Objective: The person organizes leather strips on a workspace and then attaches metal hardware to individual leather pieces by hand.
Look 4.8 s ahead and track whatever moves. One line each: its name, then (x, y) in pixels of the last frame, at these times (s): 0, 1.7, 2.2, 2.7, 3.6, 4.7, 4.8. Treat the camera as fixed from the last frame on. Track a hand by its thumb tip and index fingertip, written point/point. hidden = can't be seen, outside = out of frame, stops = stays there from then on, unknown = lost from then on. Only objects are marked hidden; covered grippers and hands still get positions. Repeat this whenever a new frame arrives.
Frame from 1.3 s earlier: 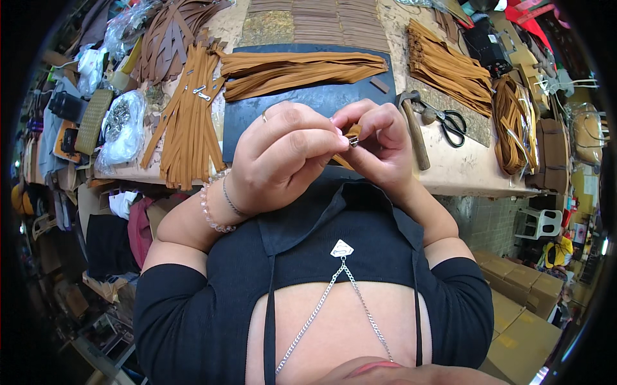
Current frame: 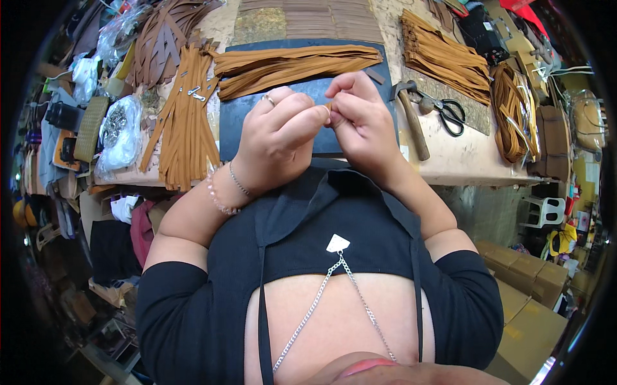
tan zipper tape strip: (328, 108) (311, 114) (296, 119) (301, 118) (300, 125) (317, 119) (314, 120)
silver zipper slider: hidden hidden (294, 119) hidden hidden (308, 128) (307, 131)
left hand: (308, 116)/(325, 113) (297, 119)/(306, 117) (288, 116)/(290, 114) (288, 120)/(293, 118) (293, 121)/(296, 120) (298, 126)/(300, 122) (298, 129)/(301, 123)
right hand: (325, 117)/(331, 118) (310, 119)/(314, 122) (300, 130)/(307, 136) (302, 130)/(310, 137) (298, 129)/(304, 139) (319, 127)/(321, 122) (315, 129)/(317, 124)

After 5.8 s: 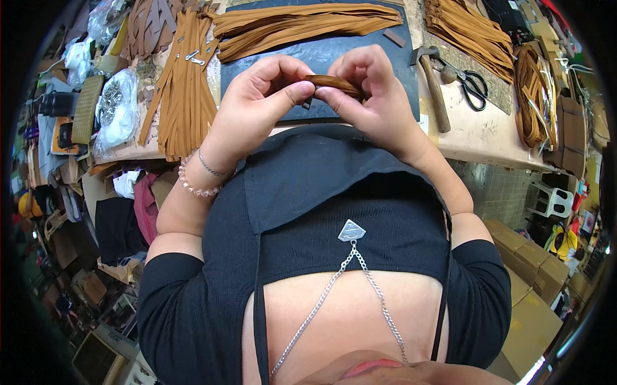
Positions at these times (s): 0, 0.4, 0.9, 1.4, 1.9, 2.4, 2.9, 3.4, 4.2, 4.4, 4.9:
tan zipper tape strip: (334, 84) (320, 77) (320, 87) (325, 67) (320, 68) (321, 77) (320, 79) (325, 75) (322, 83) (310, 81) (319, 87)
silver zipper slider: (308, 101) (307, 95) (307, 89) (307, 82) (314, 74) hidden hidden hidden hidden (306, 88) (309, 92)
left hand: (308, 89)/(311, 78) (312, 84)/(311, 82) (312, 93)/(312, 88) (314, 68)/(310, 70) (302, 63)/(311, 70) (306, 81)/(312, 80) (302, 76)/(305, 76) (309, 74)/(309, 76) (312, 83)/(316, 82) (305, 84)/(307, 85) (307, 83)/(309, 84)
right hand: (322, 95)/(330, 84) (314, 102)/(331, 93) (313, 106)/(326, 105) (320, 83)/(330, 92) (318, 84)/(322, 98) (316, 89)/(325, 103) (314, 95)/(325, 101) (321, 90)/(329, 96) (321, 88)/(321, 97) (314, 94)/(313, 107) (317, 94)/(324, 110)

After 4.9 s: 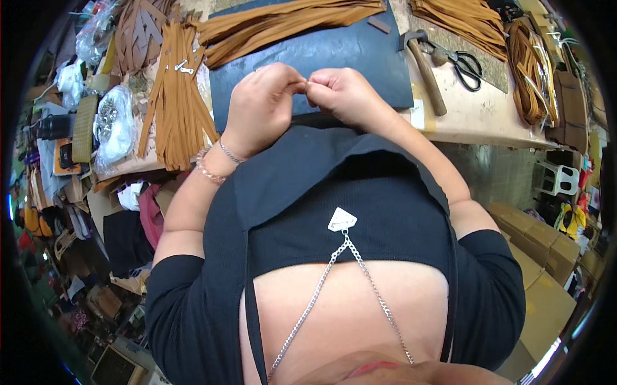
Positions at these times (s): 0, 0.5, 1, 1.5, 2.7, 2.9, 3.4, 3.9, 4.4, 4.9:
tan zipper tape strip: (307, 83) (305, 86) (311, 77) (305, 82) (300, 76) (299, 77) (301, 71) (311, 74) (313, 80) (320, 81)
silver zipper slider: (297, 88) (300, 93) (308, 84) (306, 91) (293, 84) (293, 82) (300, 80) (306, 79) (304, 80) (301, 81)
left hand: (294, 79)/(296, 80) (289, 77)/(297, 80) (296, 94)/(291, 85) (291, 98)/(294, 98) (286, 77)/(285, 75) (284, 74)/(282, 74) (281, 73)/(282, 72) (279, 70)/(299, 65) (298, 85)/(302, 76) (288, 84)/(291, 73)
right hand: (306, 90)/(315, 105) (310, 91)/(324, 97) (312, 95)/(329, 102) (316, 99)/(319, 112) (299, 93)/(307, 99) (297, 92)/(303, 100) (296, 88)/(307, 100) (310, 91)/(323, 114) (304, 104)/(318, 118) (311, 92)/(314, 69)

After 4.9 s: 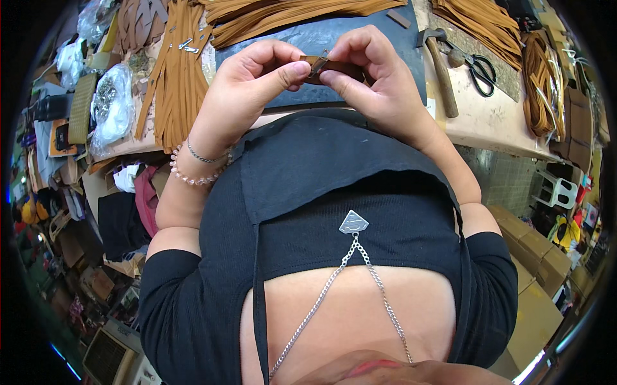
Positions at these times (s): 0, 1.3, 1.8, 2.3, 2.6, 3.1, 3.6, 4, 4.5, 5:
tan zipper tape strip: (337, 69) (321, 60) (328, 65) (332, 70) (254, 89) (288, 102) (285, 103) (282, 105) (282, 105) (289, 103)
silver zipper slider: (317, 67) (323, 65) (323, 77) (267, 23) (189, 48) (305, 74) (309, 61) (307, 61) (305, 57) (307, 55)
black scissors: (472, 64) (472, 64) (472, 64) (472, 64) (470, 63) (475, 64) (382, 96) (378, 94) (376, 91) (467, 55)
left hand: (303, 70)/(306, 59) (309, 78)/(306, 67) (314, 82)/(315, 66) (258, 38)/(270, 29) (183, 63)/(204, 37) (302, 67)/(312, 66) (306, 63)/(308, 63) (302, 56)/(308, 61) (300, 57)/(309, 52) (307, 71)/(310, 52)
right hand: (326, 80)/(333, 57) (328, 78)/(317, 55) (333, 85)/(331, 74) (385, 57)/(371, 36) (483, 78)/(480, 62) (484, 78)/(490, 68) (385, 140)/(382, 92) (375, 143)/(380, 92) (369, 136)/(383, 95) (451, 64)/(467, 56)

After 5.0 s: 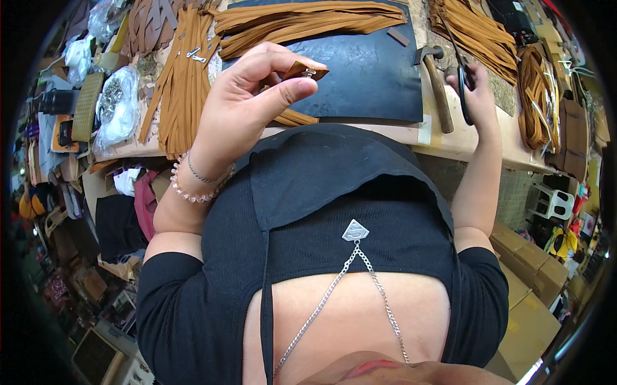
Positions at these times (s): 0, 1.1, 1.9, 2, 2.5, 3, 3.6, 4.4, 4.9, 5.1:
tan zipper tape strip: (291, 117) (323, 125) (316, 120) (316, 119) (321, 101) (311, 116) (294, 126) (300, 115) (305, 122) (307, 122)
silver zipper slider: (308, 73) (319, 108) (319, 102) (319, 98) hidden hidden (306, 97) (322, 87) (319, 91) (312, 100)
black scissors: (461, 69) (463, 95) stops
left hand: (308, 88)/(311, 71) (306, 101)/(309, 97) (316, 113)/(314, 101) (319, 108)/(317, 95) (305, 88)/(307, 89) (297, 89)/(301, 90) (299, 86)/(296, 87) (293, 76)/(308, 76) (303, 96)/(305, 87) (303, 98)/(305, 88)
right hand: (445, 79)/(461, 70) (338, 119)/(329, 110) (330, 113)/(335, 104) (331, 111)/(336, 101) (314, 114)/(333, 95) (312, 101)/(325, 102) (311, 111)/(324, 114) (326, 102)/(336, 107) (332, 111)/(327, 101) (337, 103)/(327, 74)

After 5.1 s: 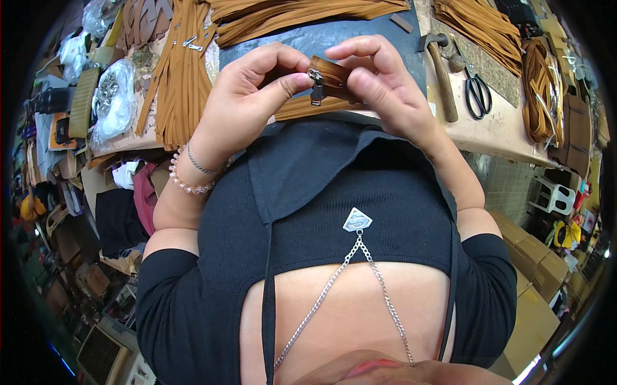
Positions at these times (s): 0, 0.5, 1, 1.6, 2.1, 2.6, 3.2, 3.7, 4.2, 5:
tan zipper tape strip: (310, 107) (316, 108) (313, 108) (321, 112) (319, 111) (317, 111) (296, 58) (264, 68) (254, 80) (257, 83)
silver zipper slider: (316, 84) (317, 85) (315, 87) (313, 89) (265, 73) hidden hidden hidden (295, 33) (295, 33)
small brownish wax lump: (457, 64) (457, 64) (457, 64) (457, 64) (457, 64) (457, 64) hidden hidden (459, 54) (381, 70)
left hand: (307, 82)/(308, 72) (319, 96)/(316, 85) (313, 83)/(316, 77) (320, 104)/(313, 88) (255, 63)/(268, 57) (308, 85)/(319, 71) (258, 79)/(269, 79) (256, 63)/(246, 47) (335, 82)/(338, 72) (342, 81)/(337, 77)
right hand: (343, 87)/(332, 57) (330, 98)/(330, 92) (332, 94)/(331, 85) (329, 104)/(332, 90) (361, 104)/(364, 107) (354, 98)/(353, 94) (417, 35)/(428, 15) (429, 43)/(436, 32) (448, 54)/(453, 46) (381, 74)/(377, 64)

